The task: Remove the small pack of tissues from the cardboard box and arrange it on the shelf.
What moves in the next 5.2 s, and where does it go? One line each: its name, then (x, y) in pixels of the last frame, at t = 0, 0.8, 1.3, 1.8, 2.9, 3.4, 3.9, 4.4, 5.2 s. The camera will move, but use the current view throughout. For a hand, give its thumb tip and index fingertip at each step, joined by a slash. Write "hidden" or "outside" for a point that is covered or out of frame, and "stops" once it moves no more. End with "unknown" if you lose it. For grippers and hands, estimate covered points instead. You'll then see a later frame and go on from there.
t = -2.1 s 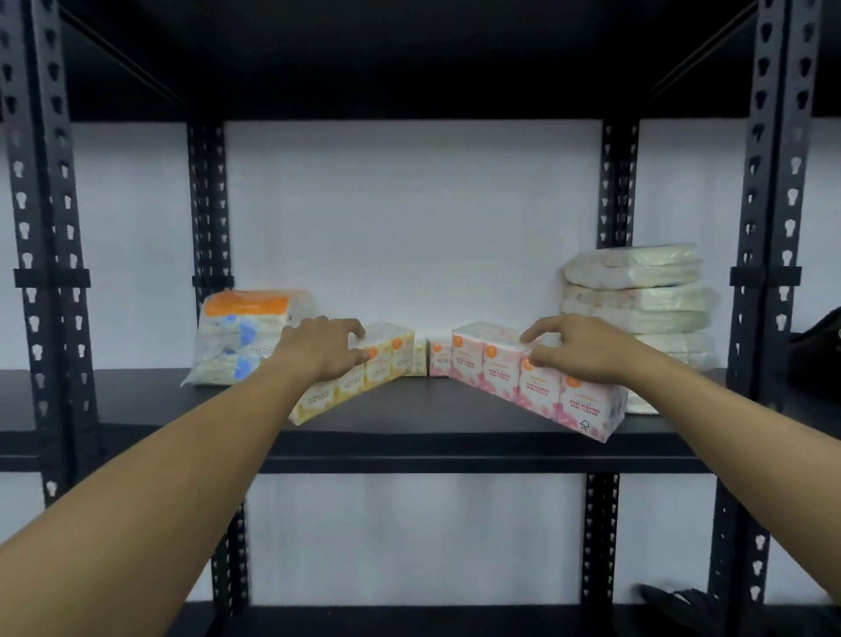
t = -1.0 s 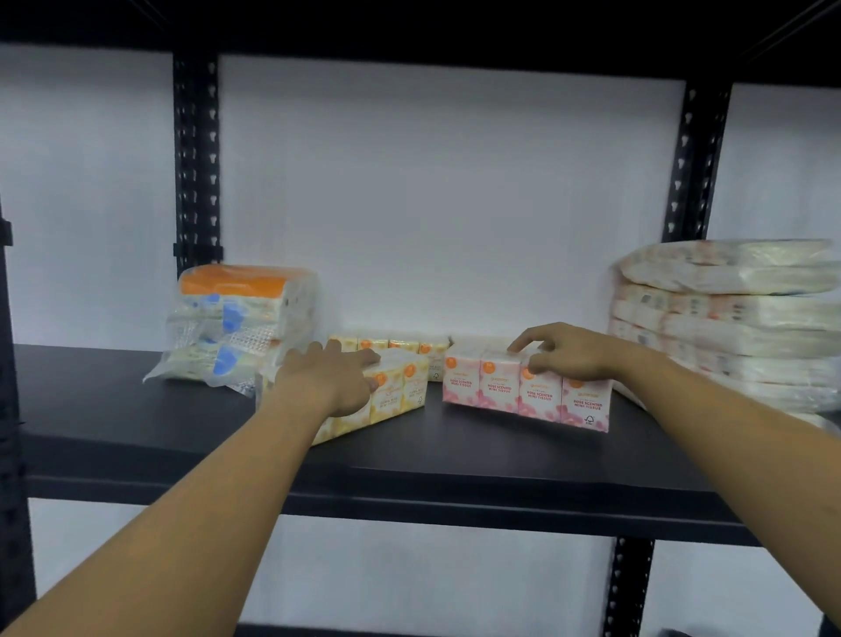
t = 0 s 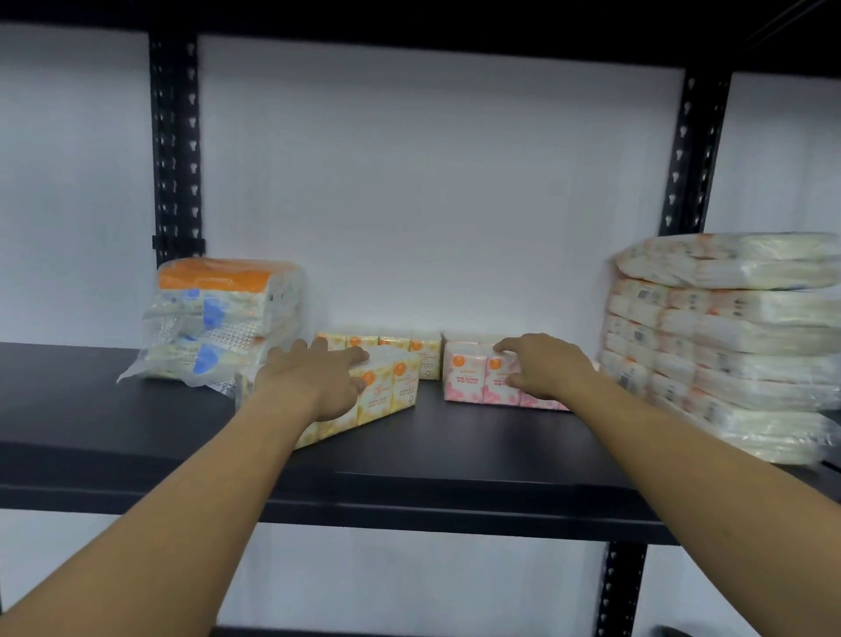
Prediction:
yellow tissue multipack: (336, 391) (335, 392) (335, 391) (336, 391) (364, 368) (364, 369) (365, 369) stops
left hand: (366, 372)/(366, 349) (366, 372)/(366, 348) (365, 372)/(366, 348) (374, 379)/(372, 344) (375, 357)/(394, 337) (393, 375)/(401, 333) (397, 378)/(399, 330) (400, 379)/(400, 332) (444, 453)/(435, 412)
right hand: (507, 373)/(494, 344) (506, 371)/(496, 343) (510, 372)/(498, 344) (489, 384)/(491, 342) (490, 380)/(490, 342) (490, 381)/(490, 342) (491, 380)/(490, 342) (493, 380)/(492, 340) (504, 446)/(513, 390)

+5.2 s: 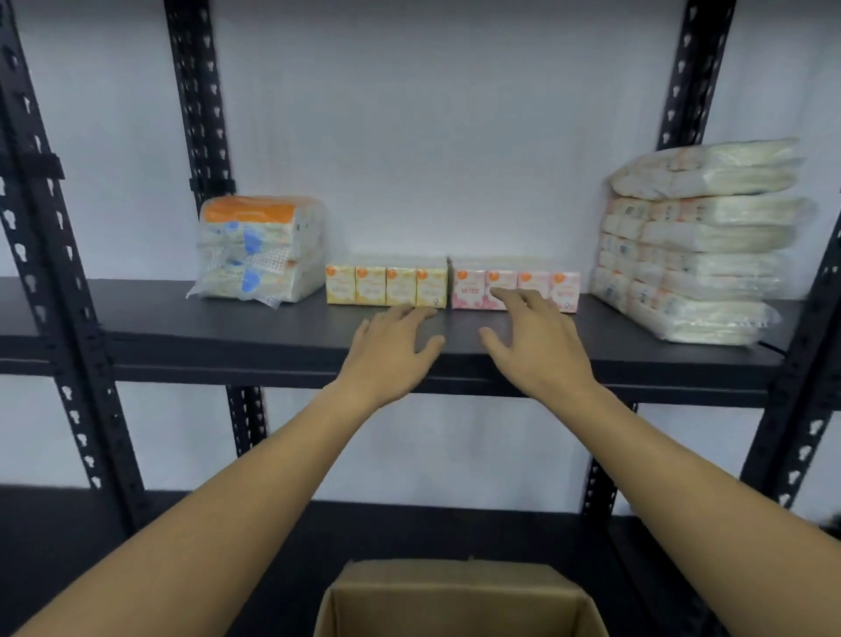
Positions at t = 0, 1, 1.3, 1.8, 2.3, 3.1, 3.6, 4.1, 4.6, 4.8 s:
left hand: (440, 333)/(435, 307) outside/(417, 634) outside outside outside outside outside outside outside outside/(366, 623)
right hand: (487, 328)/(497, 288) outside/(508, 636) outside outside outside outside outside outside outside outside

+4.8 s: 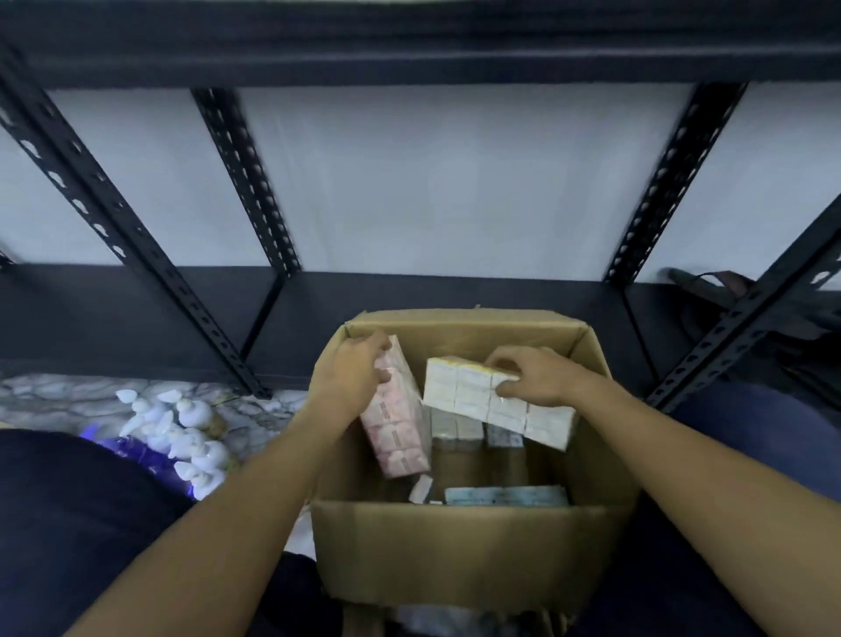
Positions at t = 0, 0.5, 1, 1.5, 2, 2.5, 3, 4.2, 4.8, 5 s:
pink tissue multipack: (393, 408) (376, 291) outside outside outside outside outside outside outside outside
yellow tissue multipack: (498, 402) (555, 281) outside outside outside outside outside outside outside outside
left hand: (383, 364)/(387, 342) (357, 203)/(368, 162) outside outside outside outside outside outside outside outside
right hand: (493, 391)/(483, 373) (558, 243)/(527, 221) outside outside outside outside outside outside outside outside

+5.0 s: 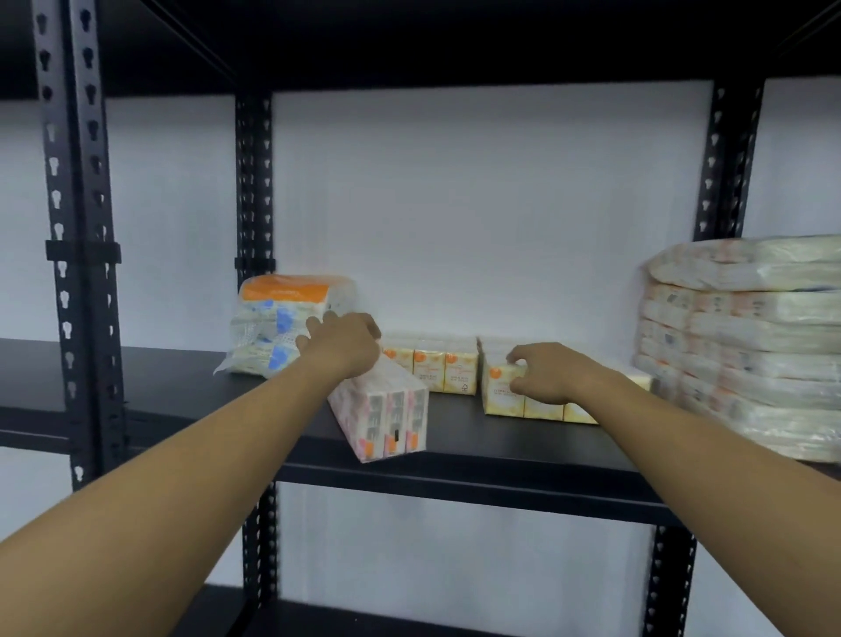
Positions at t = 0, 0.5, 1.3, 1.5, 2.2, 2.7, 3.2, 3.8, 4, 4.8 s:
pink tissue multipack: (374, 402) (358, 408) (386, 387) (389, 386) (401, 382) stops
left hand: (358, 343)/(380, 337) (400, 378)/(391, 368) (425, 374)/(431, 351) (424, 375)/(435, 353) (432, 371)/(442, 350) (432, 370)/(427, 332) (434, 369)/(431, 336) (431, 389)/(427, 356) (427, 434)/(424, 393) outside
right hand: (513, 381)/(507, 354) (530, 388)/(509, 355) (527, 394)/(514, 355) (527, 394)/(513, 355) (525, 393)/(514, 355) (526, 394)/(514, 356) (526, 393)/(513, 355) (515, 407)/(500, 363) (494, 457)/(481, 405) outside

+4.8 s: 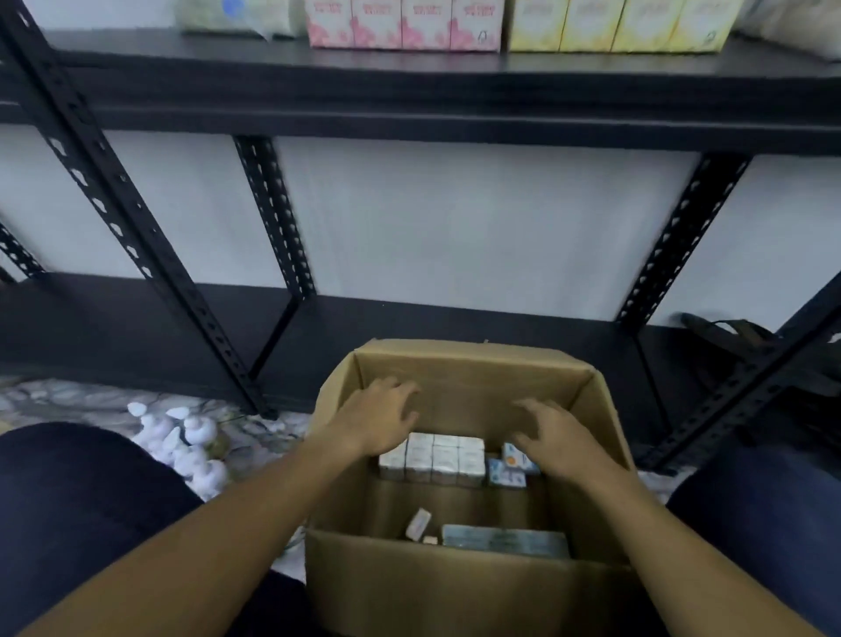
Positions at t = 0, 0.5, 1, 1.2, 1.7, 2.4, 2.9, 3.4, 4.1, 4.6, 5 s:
blue tissue multipack: (432, 458) (432, 458) (432, 458) (432, 458) (429, 456) (428, 469) (430, 468) (422, 471) (417, 407) (370, 270) (333, 74)
blue tissue multipack: (505, 541) (505, 541) (500, 546) (499, 550) (499, 547) (498, 543) (492, 543) (496, 518) (529, 479) (591, 360) (785, 33)
left hand: (418, 408)/(420, 382) (397, 470)/(410, 446) (413, 477)/(426, 446) (407, 477)/(421, 447) (407, 461)/(414, 463) (412, 474)/(421, 449) (407, 469)/(419, 447) (406, 457)/(413, 439) (397, 390)/(412, 377) (332, 246)/(352, 226) (261, 3)/outside
right hand: (511, 435)/(511, 399) (489, 519)/(489, 502) (486, 554)/(487, 528) (493, 556)/(495, 535) (502, 535)/(496, 524) (498, 553)/(489, 523) (495, 527)/(486, 519) (501, 502)/(481, 494) (530, 441)/(502, 433) (583, 298)/(548, 283) (735, 1)/outside

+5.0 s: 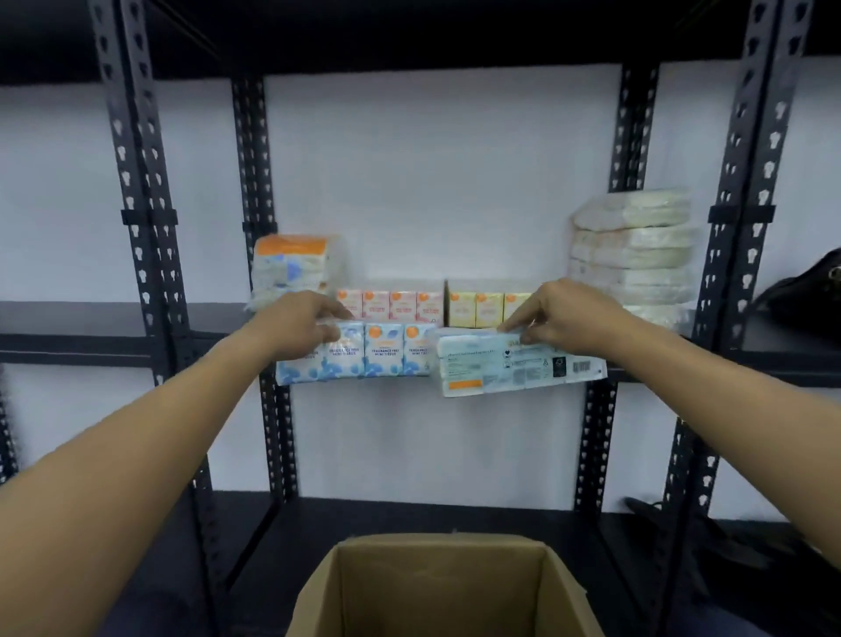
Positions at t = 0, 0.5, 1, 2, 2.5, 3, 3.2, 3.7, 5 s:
blue tissue multipack: (359, 351) (378, 313) stops
blue tissue multipack: (520, 363) (534, 315) (531, 318) (514, 308) (510, 312) stops
left hand: (336, 332)/(347, 316) (357, 292)/(368, 283) (390, 286)/(399, 278) (411, 295)/(406, 288) (412, 296)/(407, 288) (411, 297)/(407, 288) (407, 308)/(404, 276) (404, 309)/(402, 288) (405, 309)/(402, 288)
right hand: (521, 340)/(501, 329) (531, 296)/(518, 288) (512, 288)/(508, 287) (493, 310)/(497, 293) (489, 316)/(491, 296) (488, 314)/(490, 292) stops

